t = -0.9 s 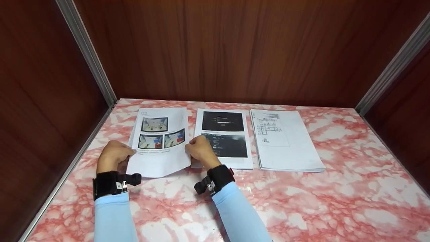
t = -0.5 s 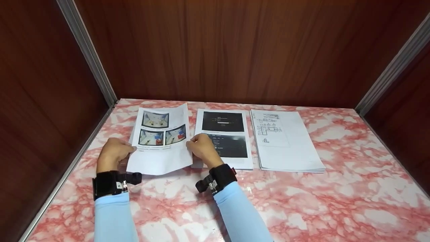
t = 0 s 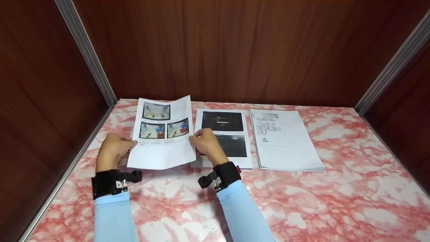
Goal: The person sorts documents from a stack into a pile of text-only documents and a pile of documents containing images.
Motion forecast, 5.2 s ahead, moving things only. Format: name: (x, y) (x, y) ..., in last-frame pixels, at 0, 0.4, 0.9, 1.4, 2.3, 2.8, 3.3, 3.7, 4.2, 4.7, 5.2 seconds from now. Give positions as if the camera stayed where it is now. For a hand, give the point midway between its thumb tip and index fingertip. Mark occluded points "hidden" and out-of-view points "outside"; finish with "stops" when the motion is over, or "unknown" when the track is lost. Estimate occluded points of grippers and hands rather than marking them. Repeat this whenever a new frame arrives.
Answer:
printed sheet with three photos: (163, 132) (179, 121) (218, 123) (221, 131) (221, 136) stops
left hand: (140, 140) (154, 129) (192, 126) (196, 134) (196, 140) (194, 139) (197, 141) (197, 140) (196, 131) (179, 123) (139, 140)
right hand: (196, 136) (211, 127) (247, 129) (250, 137) (251, 143) (256, 141) (254, 141) (254, 141) (254, 133) (230, 122) (191, 135)

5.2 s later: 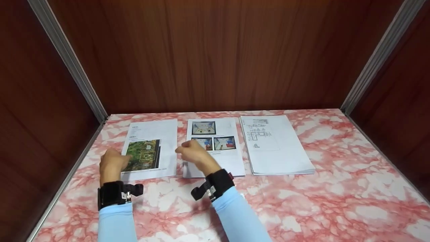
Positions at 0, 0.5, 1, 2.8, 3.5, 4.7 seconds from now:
printed sheet with green picture: (149, 148) (149, 148) (144, 146) (173, 135) (212, 135) (214, 145)
left hand: (131, 155) (127, 160) (124, 162) (151, 140) (188, 138) (190, 150)
right hand: (183, 146) (177, 151) (177, 152) (208, 138) (242, 141) (245, 153)

